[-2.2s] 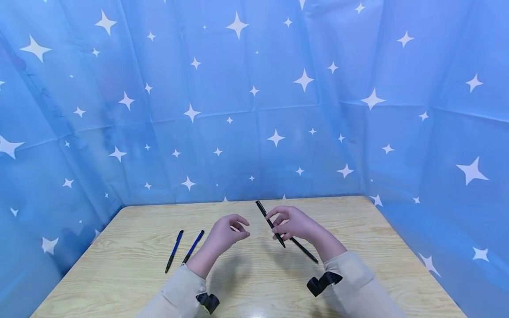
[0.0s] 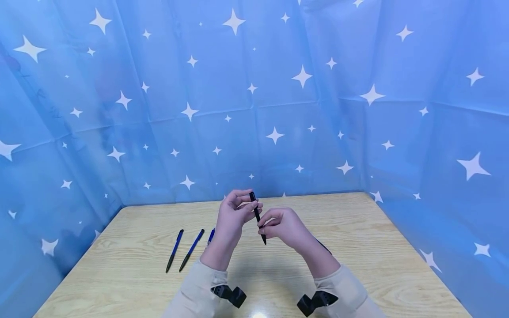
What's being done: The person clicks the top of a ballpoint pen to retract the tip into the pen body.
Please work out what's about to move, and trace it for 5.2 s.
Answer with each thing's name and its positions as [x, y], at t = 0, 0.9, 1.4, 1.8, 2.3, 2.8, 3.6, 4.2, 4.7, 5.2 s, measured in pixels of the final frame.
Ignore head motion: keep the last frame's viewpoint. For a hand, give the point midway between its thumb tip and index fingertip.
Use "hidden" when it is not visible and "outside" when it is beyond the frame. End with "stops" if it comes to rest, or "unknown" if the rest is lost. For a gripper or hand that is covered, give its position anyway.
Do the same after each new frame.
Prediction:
black ballpoint pen: [258, 218] [266, 216] [273, 225] [275, 236] [282, 246] stops
left hand: [261, 197] [252, 207] [249, 229] [248, 244] [253, 257] [254, 260] [265, 260] [269, 260] stops
right hand: [264, 229] [274, 227] [279, 231] [282, 242] [287, 252] [287, 254] [299, 244] [301, 249] [305, 253] [306, 253]

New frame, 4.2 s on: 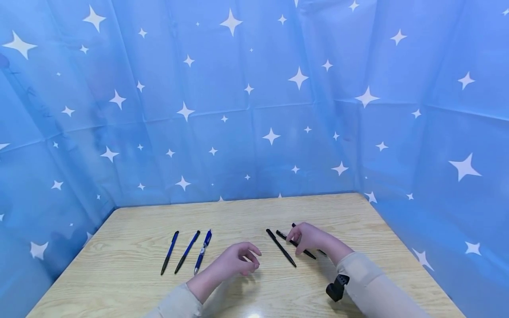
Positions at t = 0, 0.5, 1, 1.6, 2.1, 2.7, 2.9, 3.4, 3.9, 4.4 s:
black ballpoint pen: [296, 244] [297, 246] [298, 248] [291, 236] [280, 227] [269, 217] [267, 216] [263, 212] [265, 212] [266, 215]
left hand: [266, 260] [268, 261] [269, 262] [266, 250] [269, 232] [265, 200] [265, 194] [266, 190] [268, 192] [268, 194]
right hand: [298, 250] [301, 253] [302, 253] [297, 239] [286, 231] [278, 225] [275, 224] [270, 222] stops

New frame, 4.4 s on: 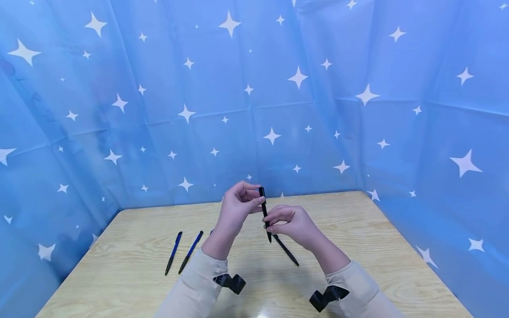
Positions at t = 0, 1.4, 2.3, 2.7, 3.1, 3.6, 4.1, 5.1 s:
black ballpoint pen: [266, 215] [294, 222] [294, 239] [295, 239] [295, 240] stops
left hand: [269, 193] [249, 221] [250, 258] [254, 264] [254, 265] [254, 266] [259, 265] [270, 263]
right hand: [272, 225] [302, 229] [303, 246] [303, 247] [304, 247] [303, 249] [308, 238] [314, 243]

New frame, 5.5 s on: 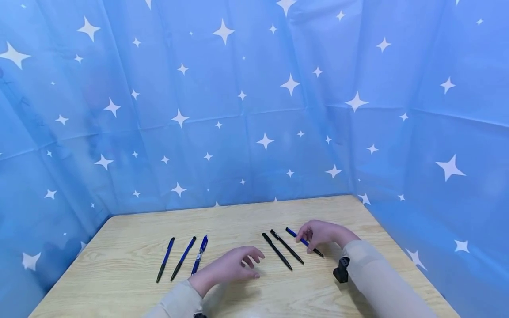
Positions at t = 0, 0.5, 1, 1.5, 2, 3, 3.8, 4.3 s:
blue ballpoint pen: [305, 242] [305, 243] [297, 238] [284, 231] [270, 224] [256, 217] [257, 220] [258, 222]
left hand: [268, 267] [272, 263] [271, 259] [265, 234] [261, 210] [261, 197] [262, 200] [262, 202]
right hand: [308, 248] [309, 247] [306, 242] [293, 236] [279, 232] [265, 228] [264, 231] [264, 235]

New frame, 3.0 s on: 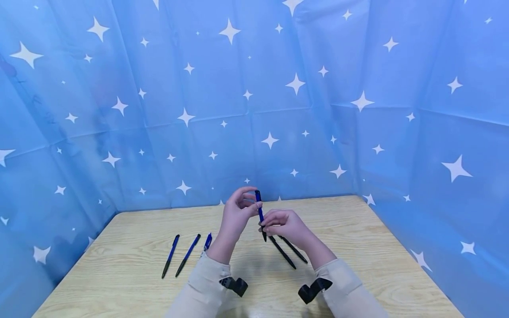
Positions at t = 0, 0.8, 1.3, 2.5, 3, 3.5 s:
blue ballpoint pen: [261, 216] [261, 219] [263, 221] [281, 224] [297, 228] [301, 235]
left hand: [266, 196] [267, 199] [267, 201] [245, 213] [233, 230] [225, 236]
right hand: [269, 227] [268, 230] [268, 234] [290, 230] [306, 234] [310, 241]

